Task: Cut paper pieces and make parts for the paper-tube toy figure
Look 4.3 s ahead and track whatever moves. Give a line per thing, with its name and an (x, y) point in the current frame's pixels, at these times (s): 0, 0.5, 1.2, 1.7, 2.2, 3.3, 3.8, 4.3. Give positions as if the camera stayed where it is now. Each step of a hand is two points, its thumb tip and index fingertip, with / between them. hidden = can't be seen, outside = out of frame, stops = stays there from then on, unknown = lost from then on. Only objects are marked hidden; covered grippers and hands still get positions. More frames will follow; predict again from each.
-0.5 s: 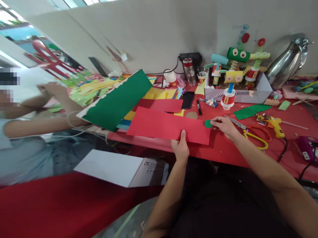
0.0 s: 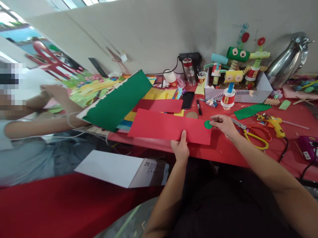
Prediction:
wide red paper sheet: (170, 128) (177, 128) (185, 125) (191, 109) (188, 117) (175, 121) (197, 141) (199, 145)
small green paper circle: (208, 124) (208, 124) (209, 124) (210, 121) (210, 123) hidden (216, 120) (216, 120)
left hand: (183, 130)/(181, 129) (192, 131)/(188, 128) (192, 128)/(186, 124) (200, 120)/(192, 111) (191, 121)/(183, 117) (163, 121)/(156, 120) unknown
right hand: (208, 123)/(210, 120) (209, 122)/(209, 119) (209, 123)/(208, 121) (210, 121)/(212, 120) (211, 122)/(210, 122) (211, 133)/(200, 131) (233, 151)/(223, 147) (232, 156)/(218, 153)

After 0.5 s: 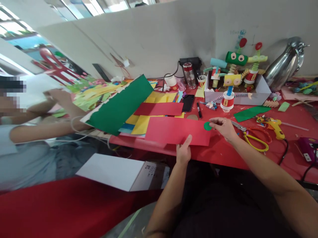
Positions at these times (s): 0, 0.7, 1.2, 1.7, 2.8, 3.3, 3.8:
wide red paper sheet: (178, 131) (185, 128) (191, 111) (188, 120) (176, 124) (197, 144) (199, 147)
small green paper circle: (208, 126) (209, 126) (210, 124) (210, 125) hidden (216, 122) (216, 122)
left hand: (192, 134)/(188, 131) (192, 130)/(186, 127) (200, 122)/(192, 114) (191, 123)/(183, 120) (164, 124)/(157, 123) unknown
right hand: (209, 124)/(208, 121) (209, 126)/(208, 124) (210, 123)/(212, 123) (211, 125)/(210, 124) (211, 135)/(200, 133) (233, 153)/(223, 149) (232, 158)/(219, 155)

